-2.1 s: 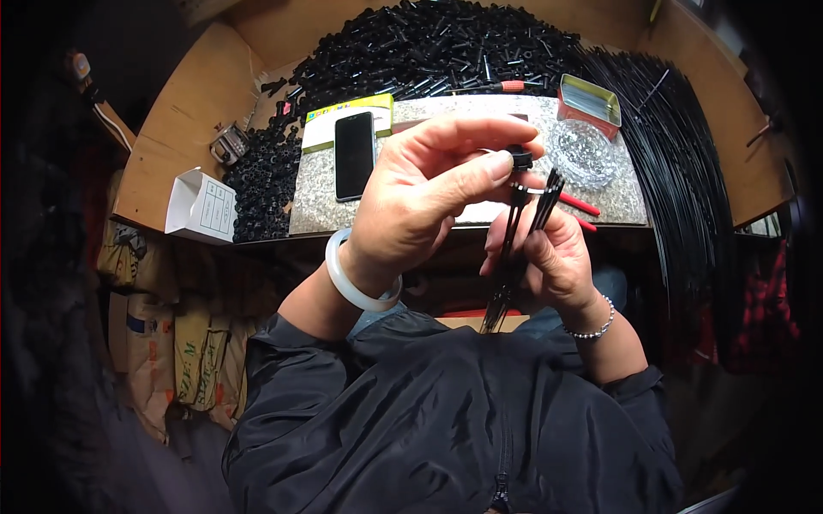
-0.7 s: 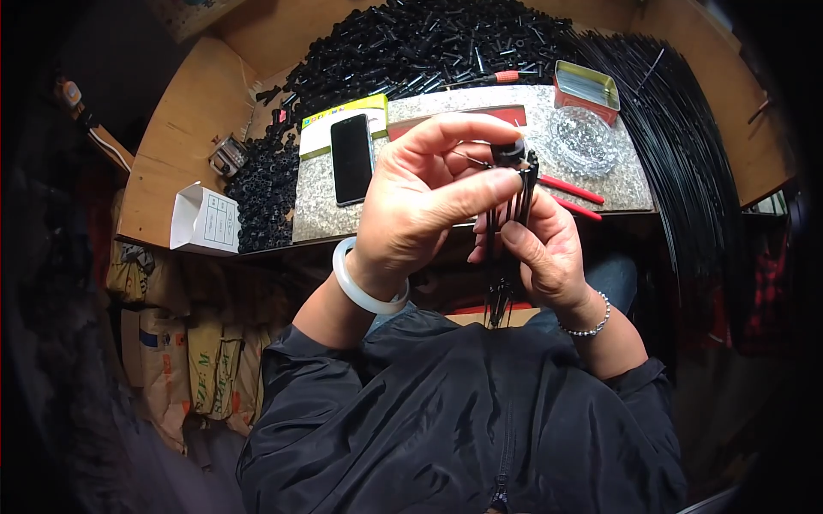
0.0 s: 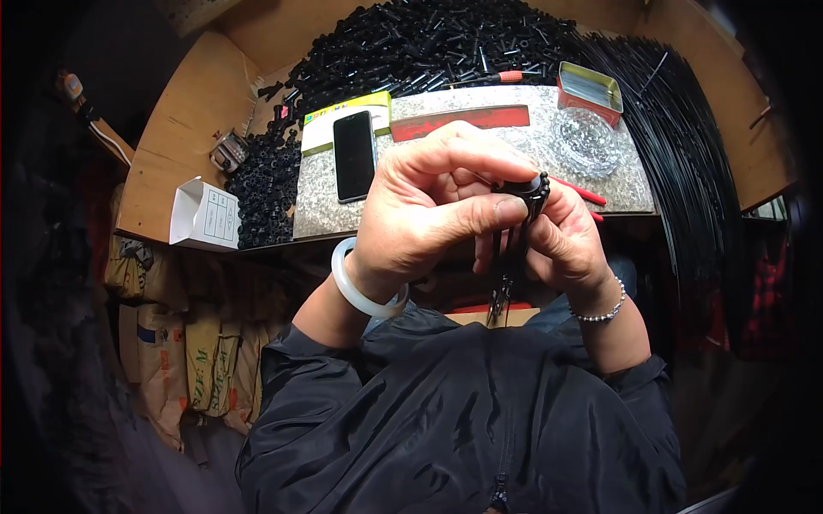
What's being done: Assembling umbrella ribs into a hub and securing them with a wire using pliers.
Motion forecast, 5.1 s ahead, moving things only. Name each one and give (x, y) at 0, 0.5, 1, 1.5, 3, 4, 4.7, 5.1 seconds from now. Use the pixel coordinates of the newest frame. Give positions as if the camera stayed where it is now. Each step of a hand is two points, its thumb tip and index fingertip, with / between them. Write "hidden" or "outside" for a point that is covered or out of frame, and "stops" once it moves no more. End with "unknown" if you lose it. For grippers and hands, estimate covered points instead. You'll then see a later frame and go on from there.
black umbrella rib bundle with round hub: (514, 218) (512, 211) (509, 211) (506, 216) (398, 202) (417, 189) (441, 211) (445, 211)
red-handled pliers: (576, 195) (576, 195) (576, 195) (576, 195) (529, 181) (516, 201) (525, 256) (527, 254)
left hand: (512, 216)/(521, 165) (506, 209)/(483, 74) (511, 189)/(523, 150) (516, 216)/(532, 164) (450, 172)/(468, 151) (441, 163)/(457, 138) (469, 178)/(496, 162) (477, 184)/(503, 167)
right hand: (541, 225)/(511, 219) (520, 218)/(497, 216) (517, 213)/(520, 206) (521, 226)/(488, 244) (554, 197)/(565, 184) (564, 236)/(586, 223) (564, 345)/(547, 293) (566, 333)/(545, 270)

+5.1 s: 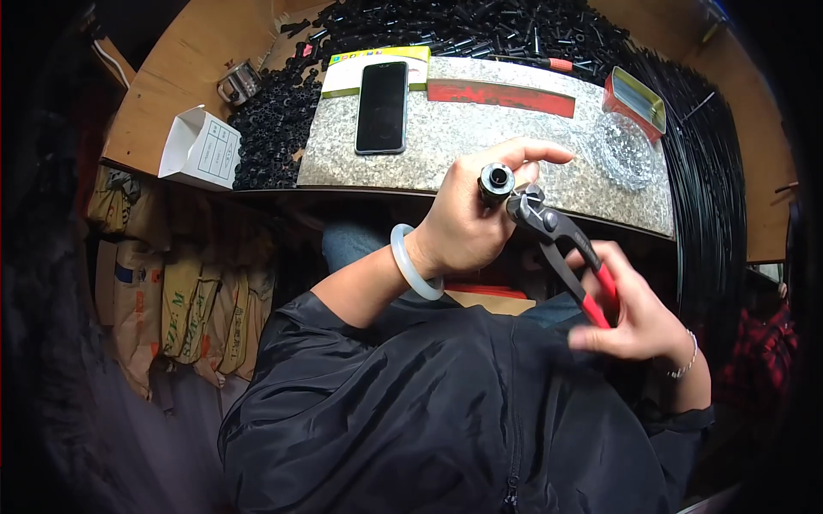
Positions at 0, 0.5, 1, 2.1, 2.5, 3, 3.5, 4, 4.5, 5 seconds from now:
black umbrella rib bundle with round hub: (494, 188) (504, 191) (522, 197) (508, 181) (526, 202) (525, 212) (524, 211) (527, 210) (528, 204) (481, 164)
red-handled pliers: (566, 253) (573, 251) (587, 244) (641, 126) (695, 163) (637, 307) (590, 337) (592, 334) (636, 300) (566, 227)
left hand: (539, 168)/(564, 157) (550, 181)/(570, 164) (556, 181)/(581, 168) (545, 168)/(568, 151) (564, 187)/(586, 176) (570, 197)/(586, 188) (581, 236)/(586, 167) (582, 237)/(589, 164) (593, 219)/(584, 152) (531, 152)/(556, 140)
right hand: (585, 343)/(577, 273) (591, 306)/(591, 226) (588, 288)/(589, 284) (641, 143)/(641, 142) (634, 163)/(613, 162) (577, 202)/(597, 183) (531, 237)/(555, 207) (527, 239)/(559, 211) (534, 225)/(557, 199) (606, 299)/(599, 279)

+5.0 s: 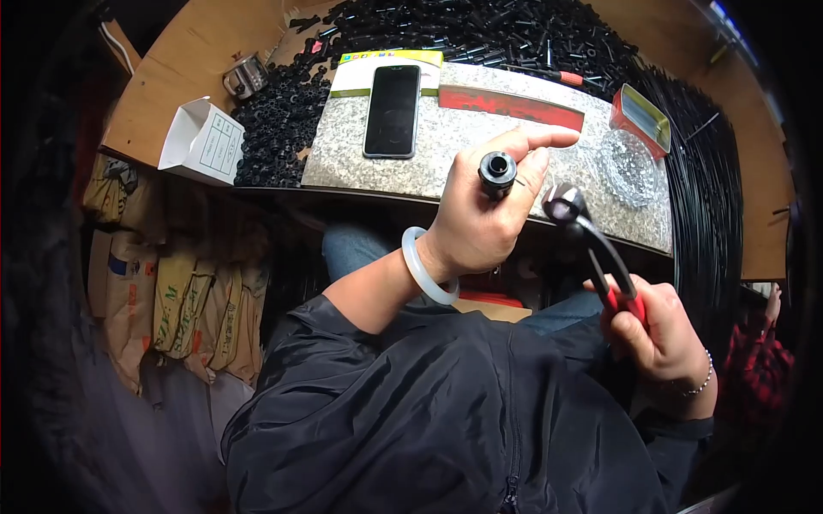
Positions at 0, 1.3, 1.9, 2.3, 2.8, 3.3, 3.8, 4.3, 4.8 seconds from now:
black umbrella rib bundle with round hub: (496, 177) (504, 174) (507, 161) (579, 175) (279, 297) hidden hidden hidden hidden
red-handled pliers: (598, 257) (598, 241) (598, 201) (594, 192) (590, 190) (604, 205) stops
left hand: (547, 170)/(571, 158) (564, 158)/(592, 171) (557, 176)/(561, 142) (507, 268)/(508, 232) (300, 329)/(277, 309) (322, 294)/(310, 282) (540, 495)/(641, 495) unknown
right hand: (608, 314)/(602, 294) (619, 293)/(615, 299) (614, 247)/(603, 224) (602, 215)/(616, 193) (608, 213)/(617, 189) (635, 232)/(647, 214) (712, 230)/(721, 227) (707, 214)/(714, 211) (713, 203)/(718, 210)

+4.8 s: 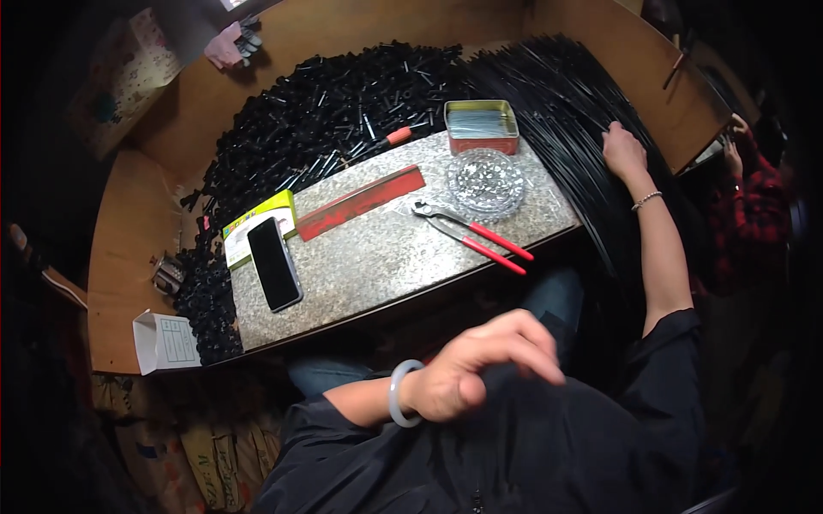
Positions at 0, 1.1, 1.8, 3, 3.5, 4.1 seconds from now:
bunch of loose black umbrella ribs: hidden (642, 97) (644, 45) (317, 158) (311, 204) (395, 183)
left hand: (463, 405)/(553, 376) (463, 337)/(479, 335) (501, 287)/(472, 196) (350, 167)/(333, 124) (323, 184)/(329, 152) (395, 237)/(401, 223)
right hand: (604, 133)/(613, 134) (672, 123)/(686, 129) (687, 111)/(699, 131) (421, 215)/(411, 171) (490, 311)/(461, 297) (514, 305)/(502, 330)

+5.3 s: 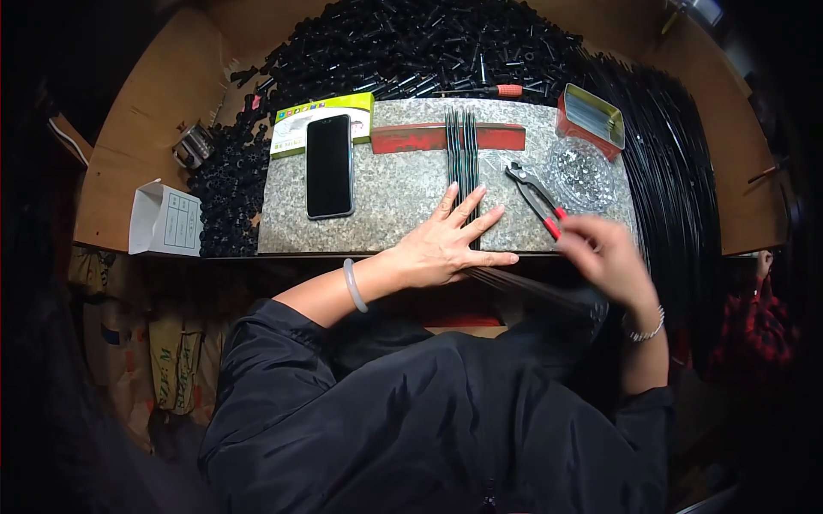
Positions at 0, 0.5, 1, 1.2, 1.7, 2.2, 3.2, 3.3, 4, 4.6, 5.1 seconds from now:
bunch of loose black umbrella ribs: (465, 218) (471, 213) (474, 211) (477, 210) (472, 225) (468, 226) (472, 226) (472, 226) (474, 225) (451, 196) (462, 194)
left hand: (470, 270)/(516, 259) (472, 267)/(521, 262) (472, 269)/(519, 259) (472, 267)/(518, 258) (474, 265)/(520, 256) (474, 261)/(521, 262) (478, 264)/(521, 261) (478, 264)/(521, 262) (477, 269)/(522, 260) (461, 276)/(498, 258) (463, 271)/(498, 255)
right hand: (565, 243)/(562, 231) (461, 156)/(477, 154) (467, 143)/(476, 148) (481, 122)/(487, 121) (589, 125)/(592, 119) (568, 93)/(567, 90) (486, 120)/(490, 120) (486, 121)/(490, 121) (486, 121)/(485, 113) (581, 114)/(581, 110) (586, 100)/(586, 97)

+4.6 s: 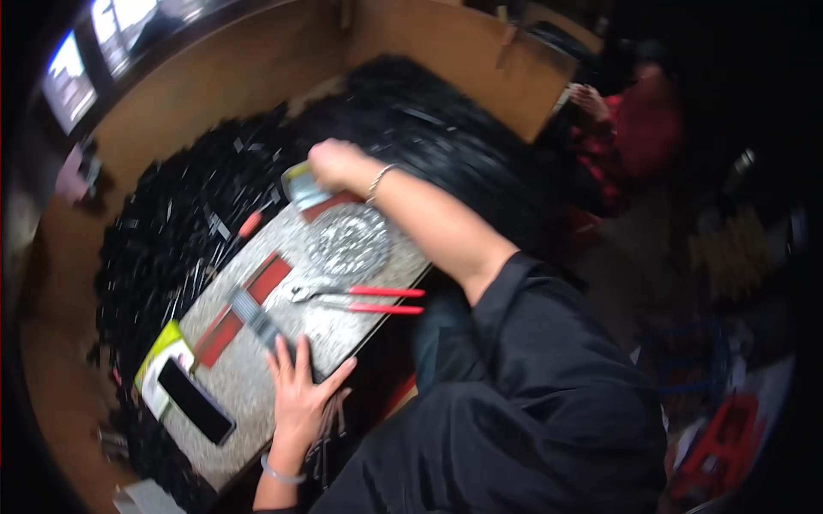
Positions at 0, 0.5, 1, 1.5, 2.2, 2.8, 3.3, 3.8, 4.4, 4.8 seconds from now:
bunch of loose black umbrella ribs: (280, 350) (287, 340) (296, 339) (305, 347) (317, 358) (312, 354) (307, 351) (305, 349) (281, 357) (266, 399)
thin metal wire: hidden hidden hidden (264, 253) (256, 259) (250, 260) (254, 266) (250, 267) hidden hidden
left hand: (344, 393)/(351, 361) (342, 387)/(351, 357) (359, 381)/(365, 349) unknown
right hand: (324, 177)/(323, 172) (317, 163)/(317, 159) (263, 237)/(265, 234) (261, 245)/(274, 244) (254, 251)/(266, 249) (254, 255)/(257, 254) (255, 256)/(261, 256) (253, 259)/(254, 259) (344, 178)/(343, 169) (328, 144)/(327, 138)

